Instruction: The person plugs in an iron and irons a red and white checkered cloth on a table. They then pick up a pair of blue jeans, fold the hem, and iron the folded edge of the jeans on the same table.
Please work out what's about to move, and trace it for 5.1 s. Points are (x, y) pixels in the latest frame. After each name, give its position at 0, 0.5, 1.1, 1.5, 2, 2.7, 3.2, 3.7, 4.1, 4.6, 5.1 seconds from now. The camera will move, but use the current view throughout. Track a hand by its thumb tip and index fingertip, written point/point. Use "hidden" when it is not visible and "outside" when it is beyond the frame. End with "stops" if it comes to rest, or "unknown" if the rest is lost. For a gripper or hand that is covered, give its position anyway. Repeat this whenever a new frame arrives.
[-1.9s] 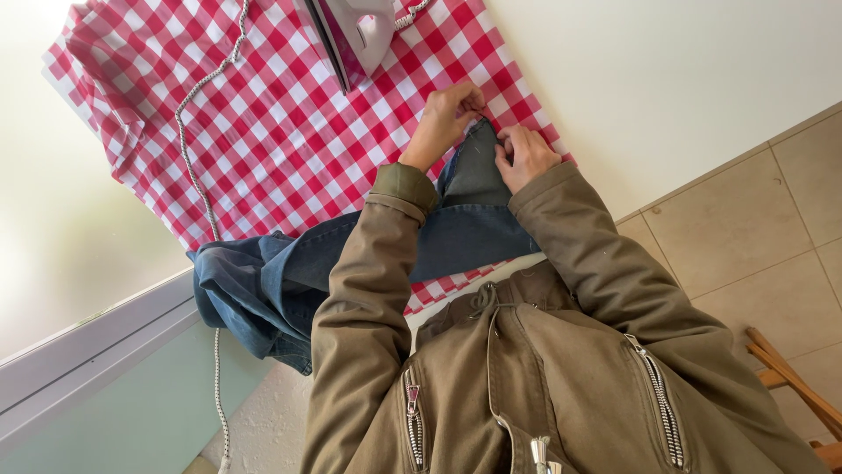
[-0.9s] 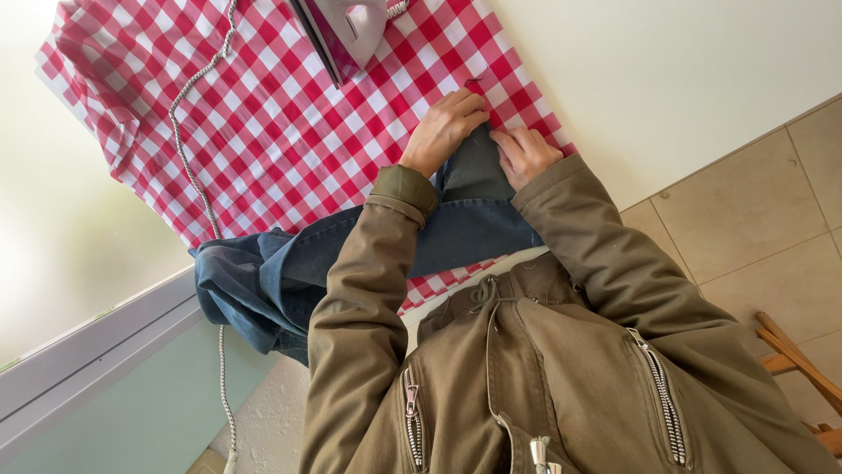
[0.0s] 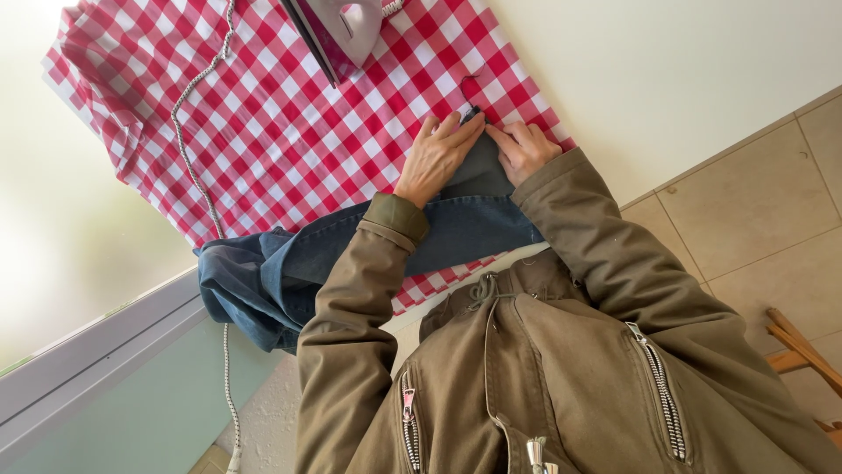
blue jeans: (320, 252) (319, 250) (318, 249) (318, 247) (317, 247) (318, 244) (320, 243) (338, 248) (359, 253) (371, 248) (335, 249)
left hand: (462, 145)/(478, 120) (457, 142)/(480, 115) (451, 141)/(486, 119) (451, 143)/(490, 123) (450, 145)/(492, 127) (451, 146)/(491, 128) (456, 147)/(486, 121) (437, 203)/(409, 198) (432, 202)/(417, 185) (458, 208)/(465, 206) (436, 212)/(451, 184)
right hand: (505, 149)/(489, 125) (505, 146)/(492, 128) (511, 152)/(498, 135) (513, 156)/(497, 136) (515, 158)/(498, 138) (512, 163)/(502, 146) (512, 171)/(510, 136) (548, 198)/(559, 174) (540, 162)/(541, 139) (557, 205)/(548, 184) outside

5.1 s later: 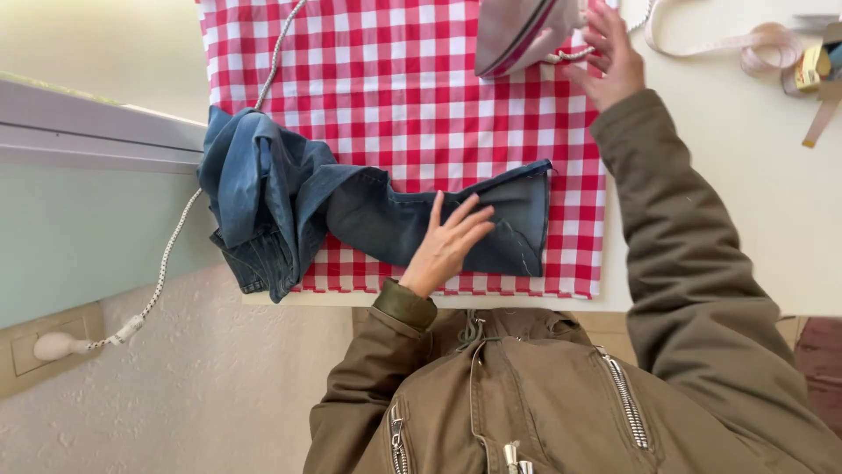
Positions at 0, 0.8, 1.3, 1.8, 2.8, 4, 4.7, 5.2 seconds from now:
blue jeans: (355, 213) (340, 190) (350, 188) (344, 194) (342, 202) (355, 206) (375, 204) (345, 183)
white and purple iron: (524, 32) (517, 38) (539, 62) stops
left hand: (460, 240)/(489, 226) (483, 246)/(493, 240) (474, 221)/(485, 214) (441, 246)/(454, 238) (450, 211)/(443, 215) (447, 179)/(438, 183) (503, 241)/(515, 224) (401, 178)/(403, 161)
right hand: (573, 69)/(598, 9) (524, 35)/(520, 8) (519, 172)/(501, 143) (505, 171)/(497, 157) (455, 202)/(452, 196) (498, 249)/(515, 213) (507, 289)/(510, 235) (482, 239)/(466, 220)

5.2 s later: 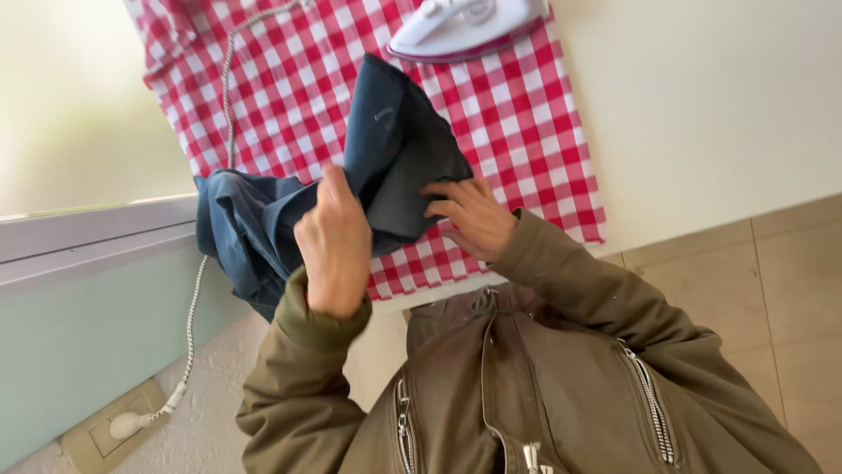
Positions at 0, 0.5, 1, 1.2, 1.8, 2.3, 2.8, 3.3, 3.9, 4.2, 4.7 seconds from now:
blue jeans: (300, 213) (328, 230) (337, 217) (345, 222) (329, 213) (336, 211) (337, 212) (325, 218) (328, 240) (329, 237) (336, 217)
white and purple iron: (470, 25) (470, 25) (470, 25) (470, 25) (470, 25) (470, 25) (470, 25) (470, 25) (501, 53) (565, 167) (528, 91)
left hand: (352, 193)/(349, 176) (456, 216)/(435, 163) (299, 250)/(305, 232) (358, 283)/(364, 272) (462, 159)/(476, 150) (464, 159)/(474, 152) (469, 150)/(487, 133) (431, 155)/(430, 151) (434, 161)/(425, 161) (457, 146)/(447, 148) (440, 114)/(394, 77)
right hand: (455, 225)/(431, 212) (569, 207)/(563, 211) (524, 193)/(514, 183) (521, 202)/(509, 187) (528, 203)/(524, 186) (530, 195)/(543, 194) (525, 209)/(513, 187) (522, 214)/(505, 190) (506, 47)/(524, 10) (571, 171)/(595, 152) (515, 87)/(545, 62)

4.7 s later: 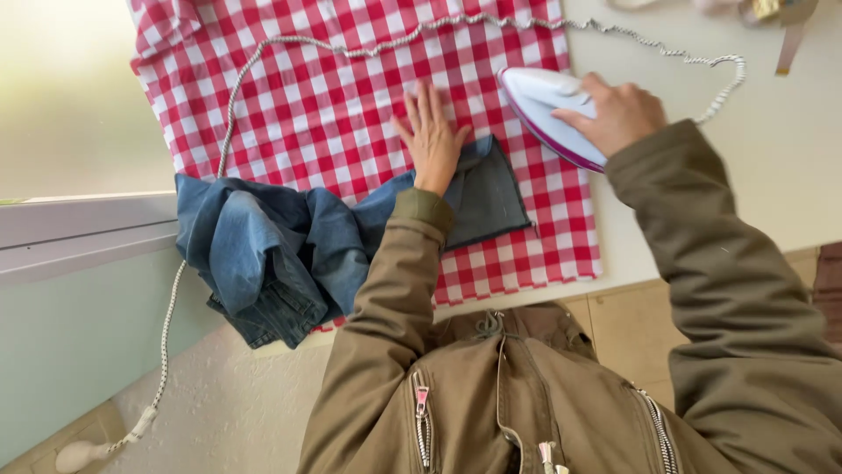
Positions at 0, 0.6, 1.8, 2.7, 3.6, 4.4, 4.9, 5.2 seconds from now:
blue jeans: (345, 237) (345, 237) (345, 237) (345, 237) (365, 260) (361, 268) (364, 262) (370, 262)
white and purple iron: (568, 116) (505, 16) (482, 62) (516, 61) (579, 257) (587, 266) (566, 252) (551, 232)
left hand: (469, 129)/(430, 87) (484, 133)/(410, 88) (486, 133)/(409, 85) (484, 138)/(409, 93) (505, 188)/(496, 182) (515, 283)/(531, 259) (515, 288)/(529, 268) (509, 218)/(507, 194)
right hand: (558, 111)/(588, 91) (490, 20)/outside (483, 90)/(500, 53) (511, 57)/(532, 36) (580, 264)/(602, 246) (591, 276)/(613, 258) (566, 269)/(586, 253) (552, 240)/(573, 223)

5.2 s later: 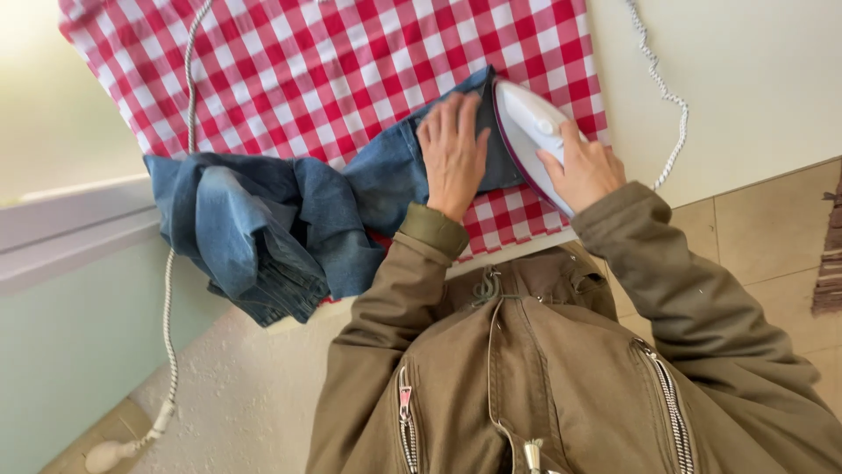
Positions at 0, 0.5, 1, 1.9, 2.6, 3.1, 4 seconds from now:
blue jeans: (338, 204) (335, 201) (333, 206) (330, 203) (309, 249) (390, 228) (397, 217)
white and purple iron: (539, 142) (530, 140) (520, 131) (523, 121) (536, 65) (558, 74) (558, 74)
left hand: (489, 132)/(484, 103) (458, 54)/(449, 58) (460, 58)/(451, 59) (456, 64)/(448, 70) outside (501, 128)/(507, 117) (490, 159)/(495, 152)
right hand: (541, 152)/(563, 128) (534, 151)/(552, 131) (525, 142)/(546, 119) (529, 129)/(552, 109) (538, 64)/(570, 30) (503, 210)/(491, 185) (494, 170)/(505, 167)

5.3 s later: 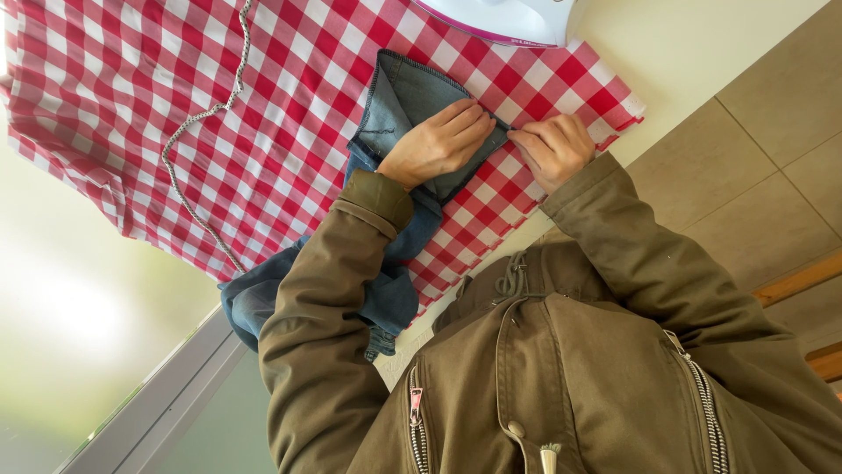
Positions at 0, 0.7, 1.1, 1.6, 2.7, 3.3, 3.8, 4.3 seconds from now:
blue jeans: (405, 245) (402, 249) (399, 251) (400, 251) (388, 253) stops
white and purple iron: (507, 16) (507, 16) (507, 16) (465, 15) (580, 166) (574, 165) (569, 164) (563, 163)
left hand: (474, 132)/(488, 117) (471, 136)/(494, 114) (474, 140)/(500, 119) (471, 143)/(501, 120) (459, 141)/(481, 118) (457, 114)/(469, 99) (455, 124)/(465, 112) (454, 123)/(466, 109)
right hand: (523, 137)/(514, 132) (517, 133)/(512, 130) (520, 133)/(512, 131) (476, 11)/(498, 10) (582, 194)/(600, 169) (573, 194)/(592, 170) (570, 195)/(590, 168) (561, 192)/(583, 169)

